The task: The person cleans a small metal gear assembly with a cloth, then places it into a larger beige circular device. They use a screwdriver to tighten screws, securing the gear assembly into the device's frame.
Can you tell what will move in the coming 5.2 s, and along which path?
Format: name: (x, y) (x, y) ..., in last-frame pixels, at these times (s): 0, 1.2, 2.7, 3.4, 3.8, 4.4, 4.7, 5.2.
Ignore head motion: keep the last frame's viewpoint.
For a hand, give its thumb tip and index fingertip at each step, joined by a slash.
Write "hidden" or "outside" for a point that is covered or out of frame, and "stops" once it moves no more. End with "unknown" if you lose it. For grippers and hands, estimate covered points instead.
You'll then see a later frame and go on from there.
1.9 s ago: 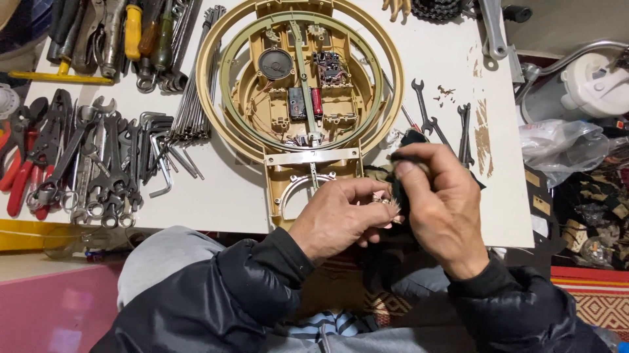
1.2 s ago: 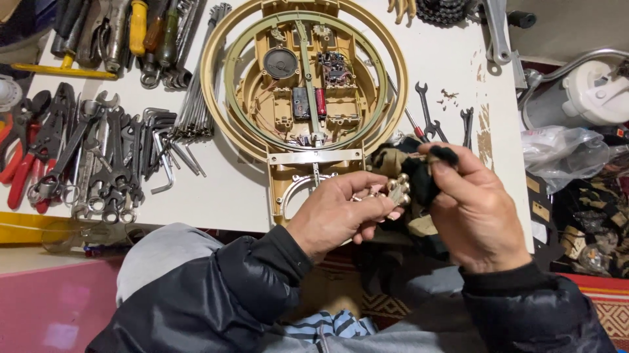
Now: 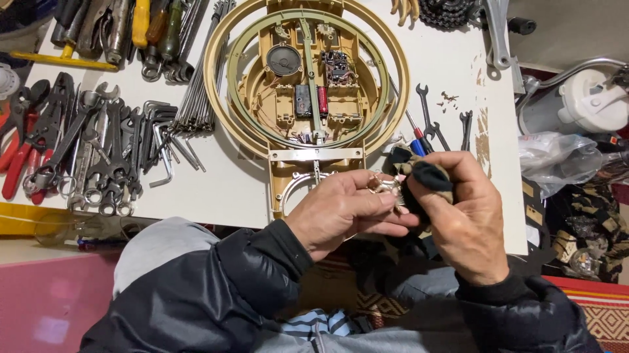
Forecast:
small ornate gold metal gear assembly: (389, 190) (379, 163) (377, 155) (378, 154) (382, 153) (387, 153) (393, 159) (380, 142)
black and tan patterned cloth: (417, 191) (390, 204) (392, 207) (388, 204) (396, 210) (397, 204) (389, 198) (404, 198)
left hand: (389, 199)/(398, 195) (365, 169)/(374, 170) (356, 163)/(359, 165) (354, 160)/(359, 162) (354, 160)/(360, 160) (361, 165)/(364, 155) (367, 169)/(371, 160) (354, 154)/(360, 155)
right hand: (423, 192)/(422, 167) (398, 190)/(398, 169) (397, 188)/(394, 169) (395, 191)/(389, 168) (403, 194)/(398, 175) (401, 190)/(399, 174) (392, 190)/(390, 172) (417, 186)/(416, 166)

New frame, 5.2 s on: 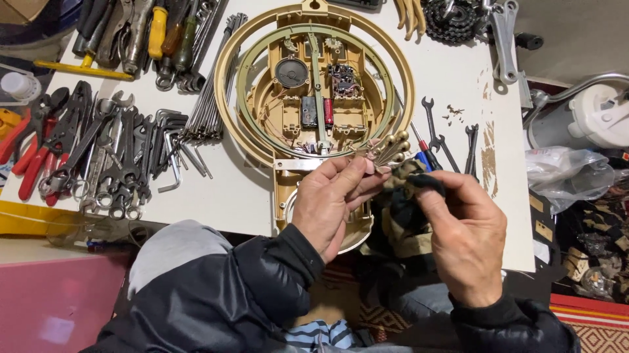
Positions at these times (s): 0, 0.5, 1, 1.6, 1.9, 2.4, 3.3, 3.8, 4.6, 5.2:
small ornate gold metal gear assembly: (384, 152) (401, 162) (403, 163) (408, 185) (418, 190) (409, 188) (423, 204) (423, 211) (392, 163) (390, 176)
black and tan patterned cloth: (408, 208) (403, 207) (405, 207) (417, 213) (414, 219) (410, 214) (413, 216) (411, 221) (425, 202) (417, 209)
left hand: (359, 164)/(364, 165) (375, 178)/(376, 176) (381, 183)/(379, 179) (397, 201)/(397, 192) (389, 204)/(399, 193) (389, 205)/(390, 195) (392, 219)/(396, 207) (393, 220)/(394, 215) (372, 176)/(389, 165) (366, 168)/(391, 169)
right hand: (421, 197)/(420, 177) (412, 197)/(419, 186) (413, 193)/(420, 179) (433, 205)/(440, 169) (436, 199)/(443, 167) (422, 203)/(416, 170) (444, 206)/(432, 176) (444, 203)/(436, 177) (459, 182)/(452, 160) (427, 194)/(421, 167)

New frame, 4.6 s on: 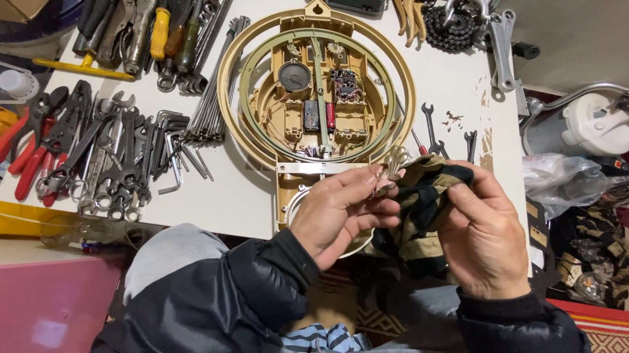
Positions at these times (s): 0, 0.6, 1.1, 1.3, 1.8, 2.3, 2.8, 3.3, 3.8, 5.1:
small ornate gold metal gear assembly: (390, 167) (388, 179) (385, 178) (379, 179) (389, 175) (381, 166) (384, 169) (385, 171) (368, 160) (339, 187)
black and tan patterned cloth: (423, 206) (412, 212) (411, 214) (416, 210) (393, 210) (388, 213) (390, 214) (398, 208) (417, 206) (432, 199)
left hand: (371, 179)/(387, 168) (365, 171)/(389, 172) (360, 159)/(390, 179) (351, 158)/(390, 176) (366, 167)/(394, 193) (359, 165)/(390, 176) (365, 168)/(398, 174) (359, 168)/(380, 182) (343, 148)/(377, 152) (330, 201)/(333, 180)
right hand: (456, 186)/(450, 164) (425, 198)/(420, 170) (421, 197)/(416, 171) (426, 195)/(425, 169) (388, 207)/(390, 185) (394, 205)/(390, 186) (397, 204)/(398, 187) (409, 195)/(407, 182) (448, 181)/(460, 160) (352, 197)/(342, 177)

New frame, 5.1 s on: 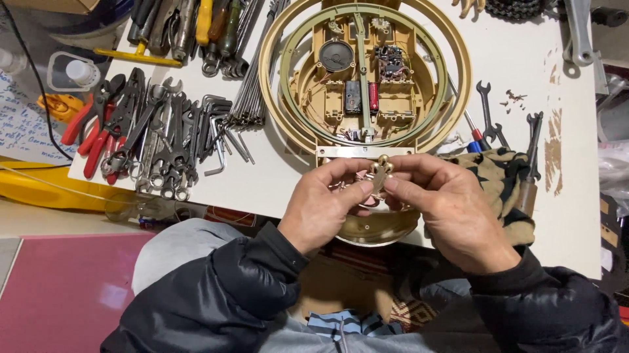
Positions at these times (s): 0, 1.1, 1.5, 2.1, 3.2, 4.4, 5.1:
small ornate gold metal gear assembly: (379, 176) (347, 187) (353, 187) (361, 185) (368, 186) (371, 187) (368, 182)
left hand: (369, 190)/(374, 167) (341, 183)/(353, 177) (346, 178)/(346, 168) (354, 180)/(352, 167) (370, 198)/(355, 174) (368, 205)/(355, 174) (366, 201)/(357, 171)
right hand: (393, 187)/(383, 165) (399, 182)/(384, 172) (389, 187)/(376, 171) (390, 187)/(372, 170) (394, 185)/(371, 164) (396, 191)/(371, 170) (382, 185)/(369, 166)

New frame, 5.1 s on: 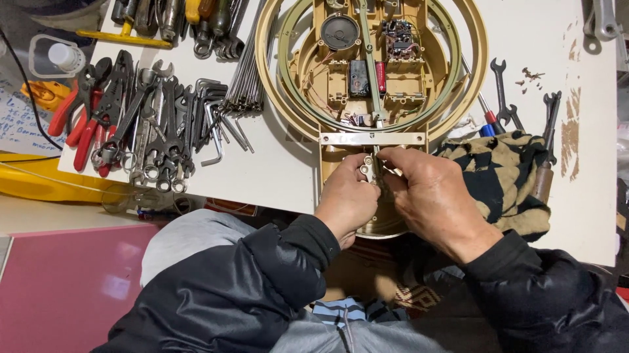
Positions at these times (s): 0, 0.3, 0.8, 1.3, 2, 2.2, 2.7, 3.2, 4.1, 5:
small ornate gold metal gear assembly: (371, 172) (372, 172) (372, 173) (379, 178) (375, 174) (376, 175) (388, 176) (388, 181) (392, 186) (375, 182)
left hand: (369, 191)/(360, 160) (375, 195)/(366, 162) (374, 192)/(369, 164) (365, 158)/(366, 159) (372, 175)/(367, 160) (371, 173)/(367, 159) (373, 173)/(367, 157) (380, 178)/(371, 162) (381, 184)/(375, 169) (365, 179)/(362, 163)
right hand: (387, 175)/(373, 155) (384, 176)/(373, 154) (381, 178)/(373, 157) (393, 172)/(372, 164) (402, 170)/(372, 161) (405, 171)/(373, 161) (493, 139)/(490, 123) (628, 121)/(626, 119) (571, 95)/(571, 94) (570, 86)/(573, 96)

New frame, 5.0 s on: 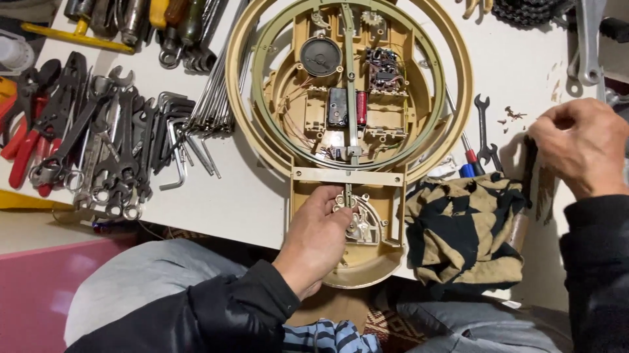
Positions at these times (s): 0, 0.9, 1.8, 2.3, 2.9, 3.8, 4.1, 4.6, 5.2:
small ornate gold metal gear assembly: (353, 217) (349, 210) (346, 205) (345, 202) (351, 201) stops
left hand: (343, 216)/(340, 192) (344, 214)/(345, 191) (344, 216)/(346, 190) (339, 218)/(348, 193) (344, 213)/(345, 190) (347, 211)/(352, 192) stops
right hand: (548, 125)/(550, 135) (377, 197)/(384, 195) (350, 192)/(350, 184) (353, 197)/(346, 184) (362, 193)/(350, 179) (357, 191)/(358, 190) (361, 197)/(360, 192) (363, 195)/(368, 194) (366, 193)/(379, 193)

